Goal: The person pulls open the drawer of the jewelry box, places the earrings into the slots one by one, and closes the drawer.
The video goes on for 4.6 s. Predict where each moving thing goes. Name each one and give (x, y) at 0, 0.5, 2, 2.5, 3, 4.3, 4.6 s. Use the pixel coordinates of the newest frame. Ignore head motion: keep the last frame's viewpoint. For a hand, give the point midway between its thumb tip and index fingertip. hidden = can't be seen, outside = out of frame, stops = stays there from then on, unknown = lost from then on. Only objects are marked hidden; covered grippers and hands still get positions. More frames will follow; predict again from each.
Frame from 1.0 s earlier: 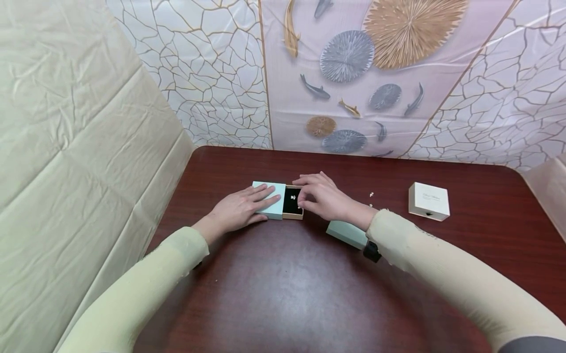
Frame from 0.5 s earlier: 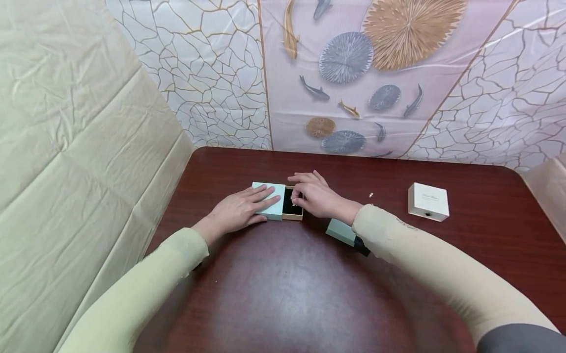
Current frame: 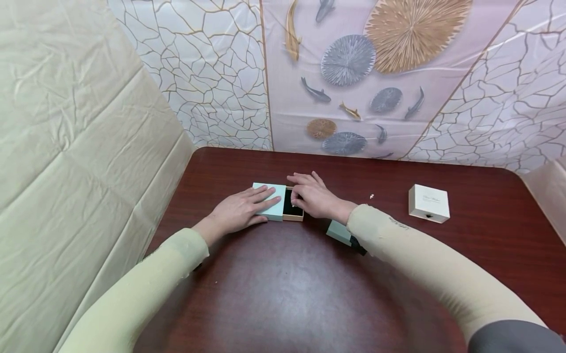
right hand: (300, 204) (300, 205) (300, 203) (301, 202) (313, 199) (310, 207) (308, 207)

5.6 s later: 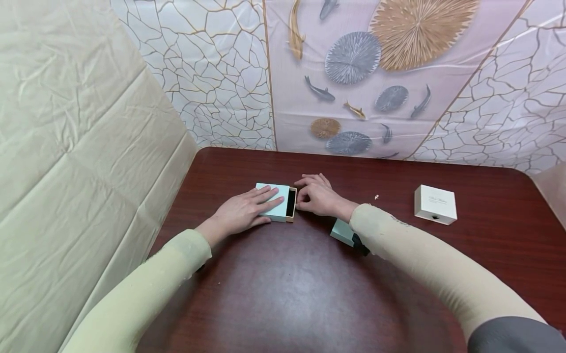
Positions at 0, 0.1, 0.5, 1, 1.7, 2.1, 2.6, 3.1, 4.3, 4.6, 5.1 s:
mint green drawer jewelry box: (343, 232) (343, 232) (343, 232) (343, 232) (343, 232) (343, 232) (343, 232) (343, 232) (343, 232) (385, 234) (384, 236)
right hand: (305, 208) (304, 207) (302, 207) (300, 206) (297, 206) (313, 204) (339, 200) (354, 211) (363, 241) stops

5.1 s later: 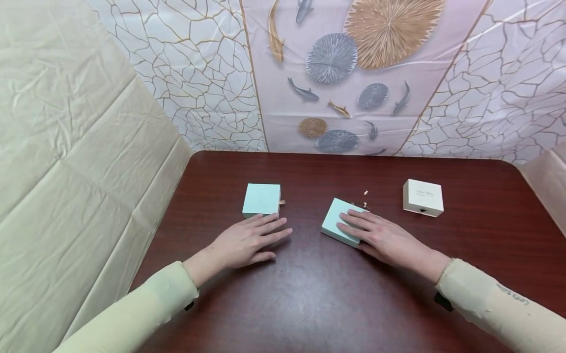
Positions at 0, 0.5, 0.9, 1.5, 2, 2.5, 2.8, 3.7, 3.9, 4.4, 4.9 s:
mint green drawer jewelry box: (344, 222) (338, 217) (334, 214) (330, 213) (329, 213) (328, 211) (328, 210) (325, 204) stops
left hand: (289, 242) (288, 244) (289, 246) (291, 250) (287, 249) (287, 248) (288, 248) (293, 247) (295, 246) (304, 239) (327, 222)
right hand: (353, 235) (344, 230) (335, 226) (328, 221) (333, 222) (328, 221) (325, 218) (318, 209) (319, 210) (336, 198) (359, 193)

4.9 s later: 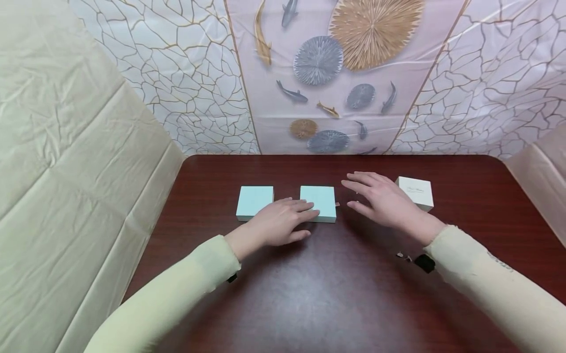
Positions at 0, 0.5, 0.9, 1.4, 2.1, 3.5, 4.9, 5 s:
left hand: (320, 222) (330, 211) (334, 210) stops
right hand: (350, 192) (363, 194) (365, 196) (363, 201) (361, 204) (353, 205) (339, 205) (339, 205)

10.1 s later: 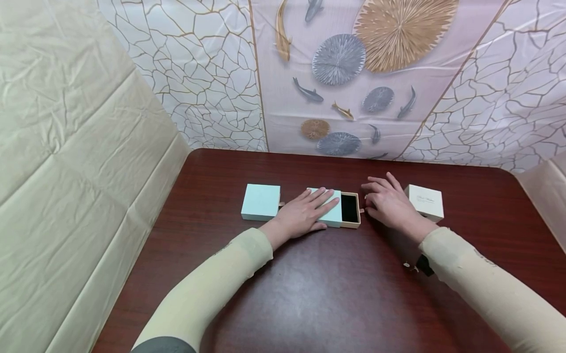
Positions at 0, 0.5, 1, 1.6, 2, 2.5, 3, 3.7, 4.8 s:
small pale stud earring: (365, 207) (366, 201) (363, 198) (353, 197) (349, 197) (348, 197) (347, 197) hidden (347, 199)
right hand: (374, 209) (373, 203) (368, 196) (359, 197) (355, 198) stops

